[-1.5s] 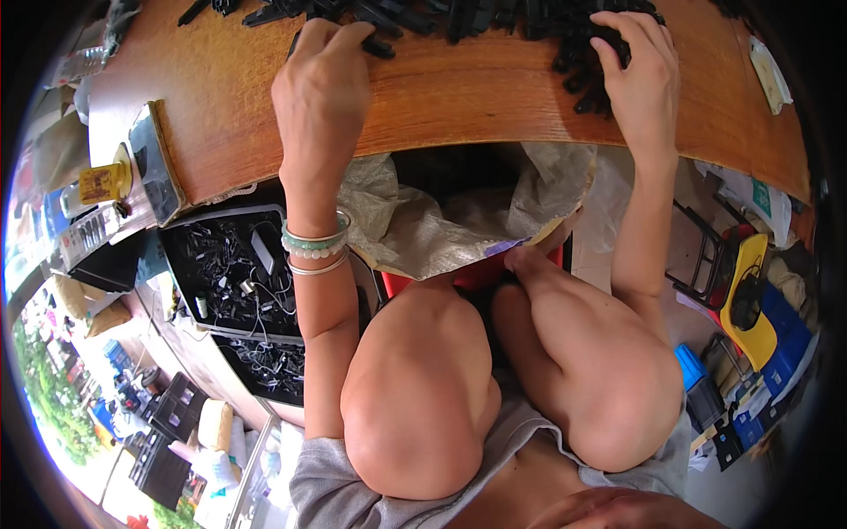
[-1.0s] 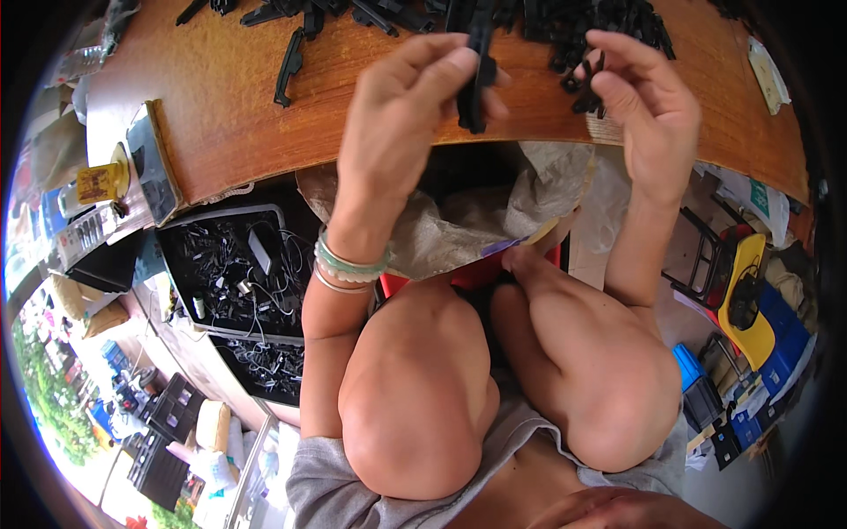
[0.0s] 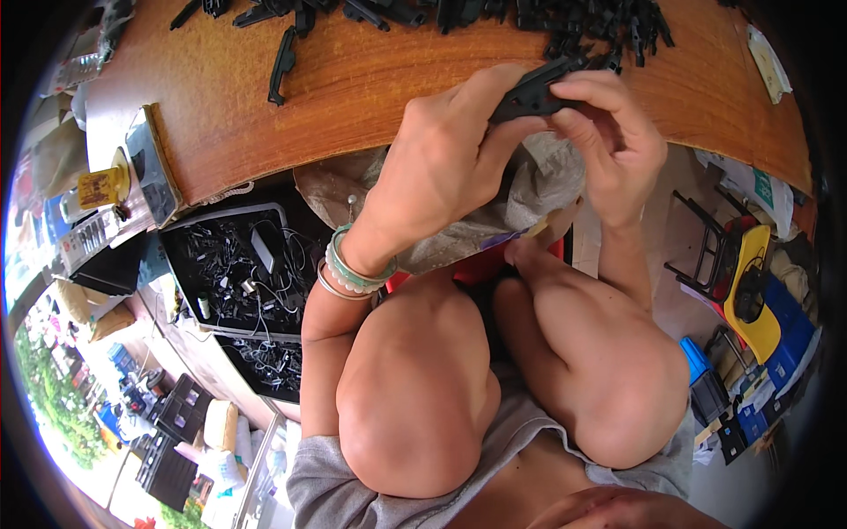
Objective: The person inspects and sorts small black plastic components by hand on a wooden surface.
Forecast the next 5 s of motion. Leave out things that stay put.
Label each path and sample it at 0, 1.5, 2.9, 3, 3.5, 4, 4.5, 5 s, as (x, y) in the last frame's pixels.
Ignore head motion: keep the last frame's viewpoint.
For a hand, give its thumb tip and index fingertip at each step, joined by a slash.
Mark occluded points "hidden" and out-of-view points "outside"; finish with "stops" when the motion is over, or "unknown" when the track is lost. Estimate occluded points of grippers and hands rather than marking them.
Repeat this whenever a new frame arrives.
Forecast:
black plastic housing: (532, 90) (506, 95) hidden hidden hidden hidden hidden hidden
thin black plastic lever: (556, 106) (538, 103) hidden hidden hidden hidden hidden hidden
black plastic housing: hidden hidden (533, 76) (535, 94) (536, 101) hidden hidden hidden
black plastic housing: hidden hidden hidden hidden hidden hidden (497, 19) (533, 69)
thin black plastic lever: hidden hidden hidden hidden hidden hidden (623, 17) (549, 97)
left hand: (533, 127)/(522, 73) (502, 89)/(494, 65) (535, 109)/(535, 52) (532, 118)/(539, 69) (540, 127)/(546, 83) outside (491, 29)/(480, 8) (512, 59)/(522, 49)
right hand: (553, 114)/(558, 78) (528, 117)/(525, 82) (559, 103)/(566, 67) (552, 106)/(569, 58) (552, 113)/(570, 74) (542, 21)/outside (599, 29)/outside (552, 110)/(550, 92)

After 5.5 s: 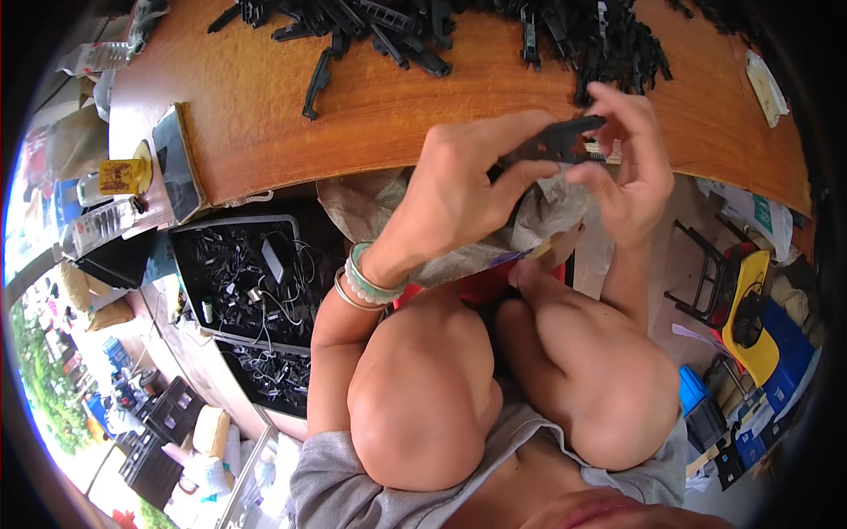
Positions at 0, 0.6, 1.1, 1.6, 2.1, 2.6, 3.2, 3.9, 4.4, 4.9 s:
black plastic housing: hidden hidden hidden (412, 78) (511, 127) (528, 121) (548, 153) hidden hidden hidden
thin black plastic lever: hidden hidden hidden (565, 72) (540, 142) (550, 145) (570, 162) hidden hidden hidden
black plastic housing: hidden hidden hidden (443, 61) (443, 61) (443, 61) (443, 61) (448, 61) (522, 117) (537, 130)
thin black plastic lever: hidden hidden hidden hidden hidden hidden hidden (578, 85) (530, 145) (559, 149)
left hand: (543, 163)/(548, 118) (549, 171)/(550, 128) (421, 49)/(414, 34) (420, 97)/(409, 76) (503, 98)/(506, 88) (514, 138)/(520, 114) (529, 178)/(543, 128) (459, 73)/(427, 76) (506, 108)/(515, 108) (527, 163)/(535, 113)
right hand: (562, 161)/(588, 106) (559, 157)/(575, 124) (540, 55)/(544, 42) (550, 63)/(554, 35) (545, 147)/(540, 128) (547, 145)/(552, 130) (554, 161)/(567, 126) (564, 84)/(566, 73) (535, 147)/(534, 133) (556, 130)/(570, 96)

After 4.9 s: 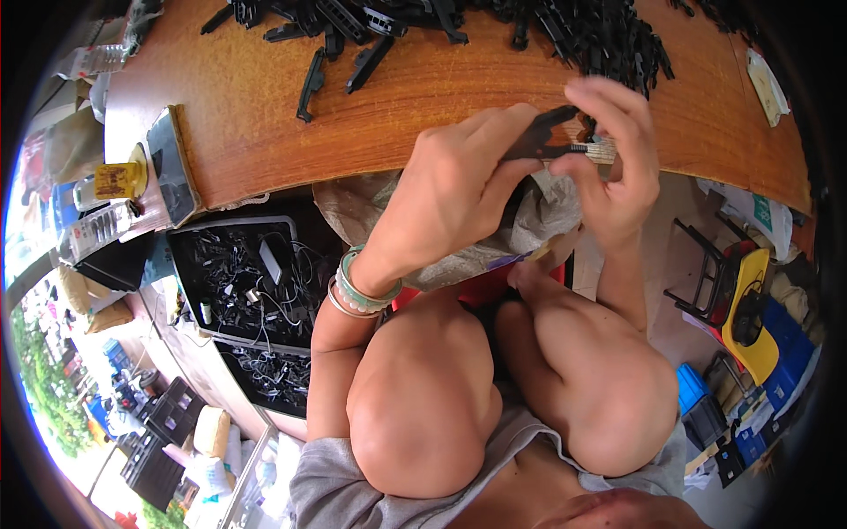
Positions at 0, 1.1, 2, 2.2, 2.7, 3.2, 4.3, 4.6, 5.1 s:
black plastic housing: hidden hidden hidden hidden hidden (485, 69) (564, 157) (567, 163) hidden
thin black plastic lever: hidden hidden hidden hidden (626, 77) (591, 139) (582, 181) (590, 166) hidden
heap of black plastic parts: hidden (437, 4) (456, 30) (497, 36) (481, 41) stops
left hand: (525, 165)/(534, 114) (493, 133)/(469, 91) (432, 33)/outside (461, 52)/(472, 24) (473, 67)/(490, 51) (516, 72)/(497, 52) (552, 193)/(557, 141) (550, 185)/(558, 139) (445, 88)/(427, 94)
right hand: (555, 132)/(570, 96) (531, 168)/(527, 147) outside (582, 57)/(584, 44) (619, 84)/(629, 73) (605, 146)/(608, 122) (568, 175)/(588, 130) (567, 167)/(578, 134) (595, 75)/(591, 60)

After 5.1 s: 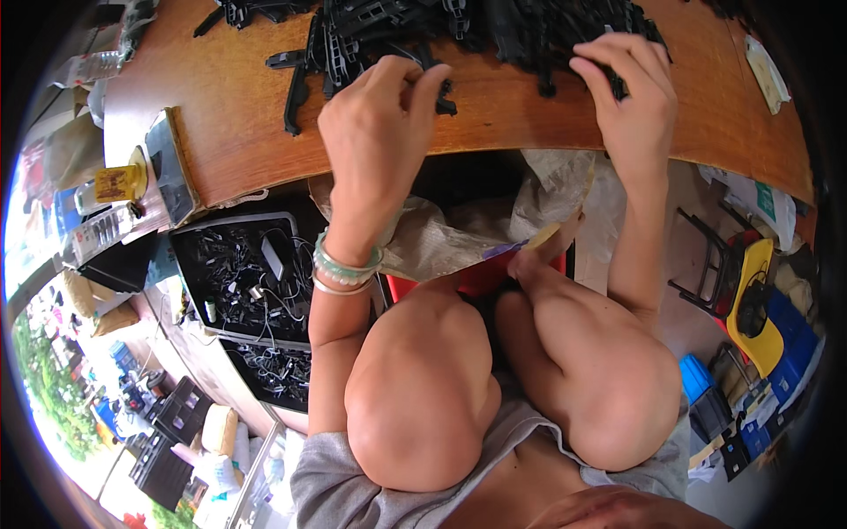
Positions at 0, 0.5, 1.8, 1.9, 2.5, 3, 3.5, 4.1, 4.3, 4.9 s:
black plastic housing: (434, 79) (463, 75) (531, 142) (531, 140) hidden hidden hidden hidden hidden hidden
thin black plastic lever: (611, 77) (582, 72) (560, 150) (560, 148) hidden hidden hidden hidden hidden hidden
black plastic housing: hidden hidden hidden hidden hidden (505, 65) (559, 101) (573, 103) (557, 101) hidden
thin black plastic lever: hidden hidden hidden hidden (613, 93) (554, 116) (582, 121) (593, 111) (579, 106) hidden
left hand: (435, 79)/(417, 86) (474, 89)/(447, 86) (533, 168)/(528, 124) (533, 170)/(528, 128) (449, 1)/outside (521, 52)/(514, 48) (544, 128)/(554, 78) (596, 131)/(600, 77) (563, 131)/(549, 80) (457, 219)/(442, 204)
right hand: (587, 61)/(582, 46) (605, 82)/(603, 64) (547, 148)/(556, 119) (546, 149)/(555, 119) (591, 78)/(610, 79) (593, 122)/(586, 95) (572, 114)/(589, 86) (584, 103)/(580, 81) (616, 126)/(606, 83) (523, 204)/(512, 198)

